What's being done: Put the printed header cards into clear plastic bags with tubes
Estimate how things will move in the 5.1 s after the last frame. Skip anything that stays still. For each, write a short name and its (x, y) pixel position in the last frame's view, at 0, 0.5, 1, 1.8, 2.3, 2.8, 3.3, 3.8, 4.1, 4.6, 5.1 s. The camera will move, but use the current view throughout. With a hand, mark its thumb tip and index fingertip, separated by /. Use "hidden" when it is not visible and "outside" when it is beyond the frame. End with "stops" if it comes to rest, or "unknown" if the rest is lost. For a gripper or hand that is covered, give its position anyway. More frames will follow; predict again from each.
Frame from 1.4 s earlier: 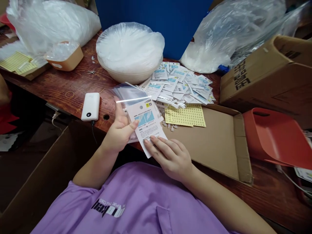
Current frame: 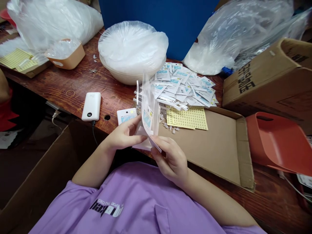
stack of clear plastic bags: (148, 127) (157, 126) (144, 142) (139, 120) (94, 113) (114, 110) (129, 111) (139, 110) (163, 117) (208, 149) (206, 144)
printed header card: (149, 124) (147, 110) (140, 110) (176, 65) (178, 78) stops
printed header card: (127, 118) (127, 118) (127, 118) (127, 118) (126, 125) (137, 130) (151, 153) (158, 154) (191, 151) (248, 173) (247, 170)
clear plastic bag: (148, 104) (147, 108) (140, 108) (176, 65) (178, 78) stops
left hand: (148, 136)/(155, 117) (145, 130)/(152, 120) (136, 134)/(142, 122) (133, 129)/(130, 110) (90, 123)/(70, 102) (107, 121)/(105, 105) (121, 122)/(122, 112) (132, 125)/(134, 109) (158, 132)/(159, 113) (212, 152)/(213, 142) (191, 125)/(191, 124)
right hand: (154, 149)/(148, 138) (148, 134)/(142, 122) (138, 136)/(138, 106) (171, 86)/(170, 75) (125, 145)/(124, 126) (144, 144)/(135, 138) (175, 166)/(166, 166) (178, 166)/(168, 165) (211, 174)/(205, 169) (262, 199)/(281, 199) (258, 193)/(285, 197)

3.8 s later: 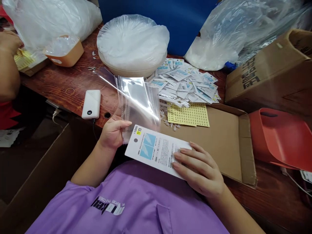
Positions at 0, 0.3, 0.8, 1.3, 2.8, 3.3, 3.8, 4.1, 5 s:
stack of clear plastic bags: (139, 107) (163, 114) (207, 145) (208, 139) stops
printed header card: (158, 151) (193, 147) (250, 169) (249, 166) (173, 116) (172, 81) stops
printed header card: hidden (129, 122) (129, 122) (129, 122) (129, 122) (129, 122) (132, 130) (193, 163) (225, 182)
clear plastic bag: hidden hidden hidden (178, 114) (171, 113) (172, 81) stops
left hand: (132, 123)/(134, 106) (159, 128)/(160, 110) (214, 149)/(215, 139) (192, 122)/(193, 120) (193, 161)/(194, 135) unknown
right hand: (179, 163)/(169, 162) (212, 170)/(206, 165) (264, 195)/(284, 194) (260, 189)/(287, 192) (178, 143)/(198, 113) (142, 136)/(141, 120) (141, 150)/(136, 148) (212, 184)/(209, 184) (259, 209)/(250, 202)

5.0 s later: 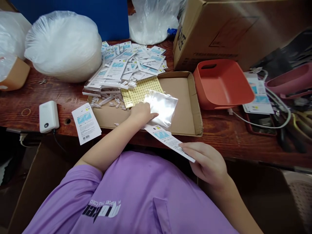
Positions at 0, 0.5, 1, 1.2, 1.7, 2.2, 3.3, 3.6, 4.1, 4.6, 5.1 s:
printed header card: (169, 141) (172, 137) (171, 130) (168, 131) (162, 140) (157, 139) (139, 112) (122, 108) (102, 97) (108, 62) (112, 63)
clear plastic bag: hidden hidden (158, 106) (157, 104) (148, 96) (142, 89) (137, 87) (121, 94) (104, 98) (109, 64) (112, 63)
clear plastic bag: hidden hidden hidden hidden hidden hidden hidden hidden (93, 125) (65, 110) (34, 129)
left hand: (159, 114)/(147, 109) (156, 112)/(146, 110) (149, 105)/(146, 109) (148, 101)/(146, 104) (139, 98)/(143, 98) (128, 98)/(134, 94) (125, 113)/(128, 98) (118, 121)/(109, 98) (90, 123)/(91, 107) (65, 125)/(63, 110) (43, 133)/(38, 127)
right hand: (191, 152)/(179, 149) (192, 148)/(180, 144) (189, 142)/(178, 138) (183, 143)/(174, 141) (174, 158)/(170, 158) (171, 159)/(166, 159) (143, 136)/(131, 127) (122, 134)/(111, 127) (88, 108)/(97, 85) (88, 75)/(102, 59) (90, 141)/(85, 135)

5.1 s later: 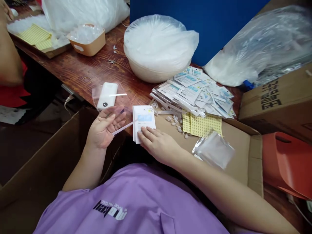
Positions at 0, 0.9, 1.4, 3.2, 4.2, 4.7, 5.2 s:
printed header card: (145, 123) (175, 147) (197, 135) (189, 94) (187, 89) stops
printed header card: hidden hidden (162, 123) (162, 130) (275, 221) (275, 205) (282, 230)
clear plastic bag: (112, 106) (144, 99) (183, 123) (187, 95) (187, 89) stops
clear plastic bag: hidden hidden hidden hidden hidden (238, 150) (242, 142)
left hand: (116, 115)/(116, 106) (149, 113)/(155, 104) (185, 120)/(196, 119) (179, 98)/(184, 90) (231, 163)/(202, 146) (224, 145)/(211, 145) (237, 152)/(230, 142)
right hand: (144, 144)/(138, 134) (201, 168)/(198, 169) (206, 166)/(211, 159) (155, 147)/(146, 137) (257, 233)/outside (253, 215)/(247, 207) outside

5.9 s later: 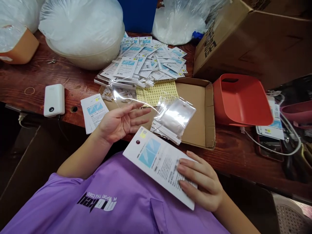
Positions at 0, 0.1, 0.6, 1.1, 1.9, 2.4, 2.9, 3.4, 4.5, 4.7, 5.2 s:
printed header card: (160, 165) (160, 163) (165, 154) (154, 133) (141, 115) (141, 99) (137, 56) stops
printed header card: (96, 112) (96, 112) (96, 112) (96, 112) (96, 112) (96, 112) (91, 114) (95, 117) (189, 141) (166, 151) (159, 135)
clear plastic bag: (128, 101) (128, 98) (131, 99) (138, 110) (140, 116) (141, 101) (137, 56) stops
clear plastic bag: hidden hidden hidden hidden hidden hidden hidden hidden (178, 91) (164, 88) (134, 90)
left hand: (134, 106)/(145, 104) (131, 104)/(144, 103) (125, 102)/(143, 104) (135, 109)/(148, 112) (139, 114)/(152, 111) (141, 133)/(145, 107) (93, 116)/(91, 106) (91, 115)/(89, 103) (174, 97)/(171, 96) (159, 99)/(162, 98) (137, 102)/(146, 96)
right hand: (179, 177)/(176, 183) (180, 177)/(178, 184) (182, 170)/(180, 177) (161, 156)/(155, 155) (147, 141)/(144, 125) (137, 115)/(148, 94) (103, 134)/(99, 116) (102, 134)/(101, 133) (194, 158)/(194, 157) (181, 169)/(177, 169) (169, 155)/(162, 152)

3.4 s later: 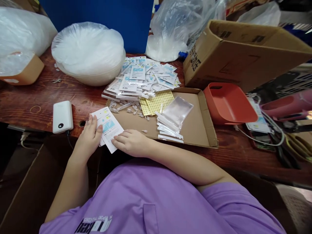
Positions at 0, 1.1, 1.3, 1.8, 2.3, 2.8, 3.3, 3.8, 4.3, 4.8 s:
printed header card: (109, 129) (206, 143) (189, 154) (176, 141) (171, 124) (163, 117) (152, 103) hidden hidden hidden
printed header card: hidden (108, 124) (108, 124) (108, 124) (108, 124) (108, 124) (108, 124) (107, 128) (115, 138) (204, 152)
clear plastic bag: hidden (180, 100) (171, 98) (146, 102) (159, 120) (157, 117) (150, 107) hidden hidden hidden
left hand: (103, 127)/(98, 116) (178, 105)/(175, 104) (169, 108)/(170, 107) (150, 112)/(156, 106) (158, 127)/(165, 124) (162, 145)/(166, 126) (153, 129)/(157, 112) unknown
right hand: (117, 144)/(114, 144) (207, 159)/(207, 157) (199, 170)/(196, 171) (184, 158)/(178, 156) (162, 149)/(159, 134) (157, 143)/(159, 124) (151, 122)/(156, 101) (116, 144)/(111, 132) (129, 148)/(121, 145) (210, 166)/(212, 161)

